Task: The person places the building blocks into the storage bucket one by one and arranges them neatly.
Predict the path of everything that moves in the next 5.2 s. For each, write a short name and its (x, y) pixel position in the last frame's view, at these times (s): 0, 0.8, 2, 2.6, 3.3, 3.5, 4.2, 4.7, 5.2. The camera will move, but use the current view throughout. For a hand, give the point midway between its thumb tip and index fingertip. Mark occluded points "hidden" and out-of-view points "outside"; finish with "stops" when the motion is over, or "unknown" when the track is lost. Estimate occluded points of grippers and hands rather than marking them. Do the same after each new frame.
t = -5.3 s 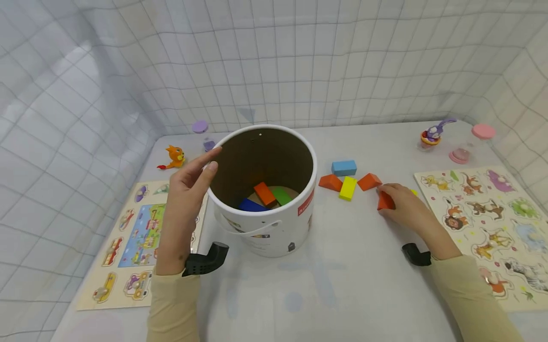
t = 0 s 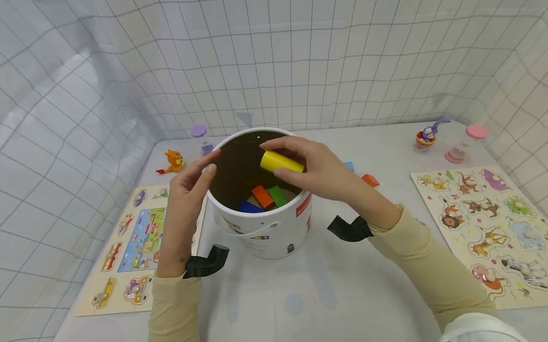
yellow cylinder block: (282, 163) (292, 195) stops
yellow rectangular block: (345, 187) (345, 187) (339, 185) (344, 187) (339, 174) (331, 166) hidden hidden hidden
right hand: (260, 162) (324, 162) (323, 183) (332, 186) (326, 164) (321, 153) (289, 150) (320, 170) (313, 188)

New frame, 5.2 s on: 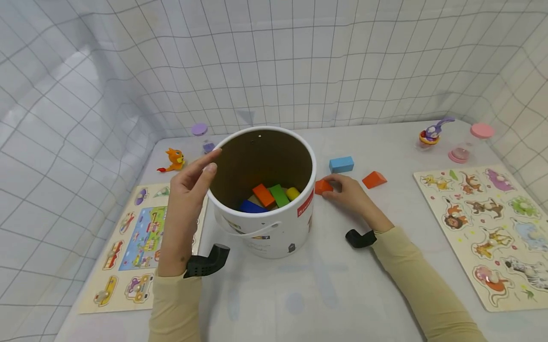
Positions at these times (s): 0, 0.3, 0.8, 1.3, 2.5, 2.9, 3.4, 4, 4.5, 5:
red triangular block: (323, 187) (323, 187) (323, 189) (336, 150) (271, 188) stops
red triangular block: (374, 180) (374, 180) (374, 180) hidden hidden (371, 180) (369, 186) (372, 182) (361, 183) (345, 175)
right hand: (314, 187) (313, 189) (313, 190) (332, 152) (329, 156) (354, 174) (353, 188) (357, 182) (349, 174) (338, 169)

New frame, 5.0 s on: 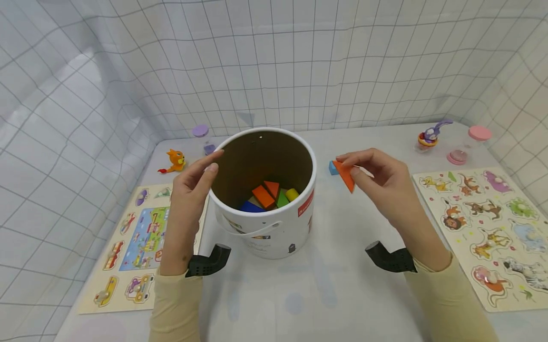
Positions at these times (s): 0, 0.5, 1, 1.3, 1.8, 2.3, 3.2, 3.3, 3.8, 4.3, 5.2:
red triangular block: (345, 175) (303, 185) (290, 190) hidden hidden hidden hidden hidden hidden hidden hidden
light blue rectangular block: (334, 168) (334, 168) (334, 168) (334, 168) (334, 168) (342, 167) (348, 174) (349, 171) (336, 145) (288, 172) hidden
right hand: (338, 169) (294, 190) (265, 190) (269, 189) (337, 155) (335, 164) (344, 169) (344, 165) (337, 142) (284, 169) (308, 170)

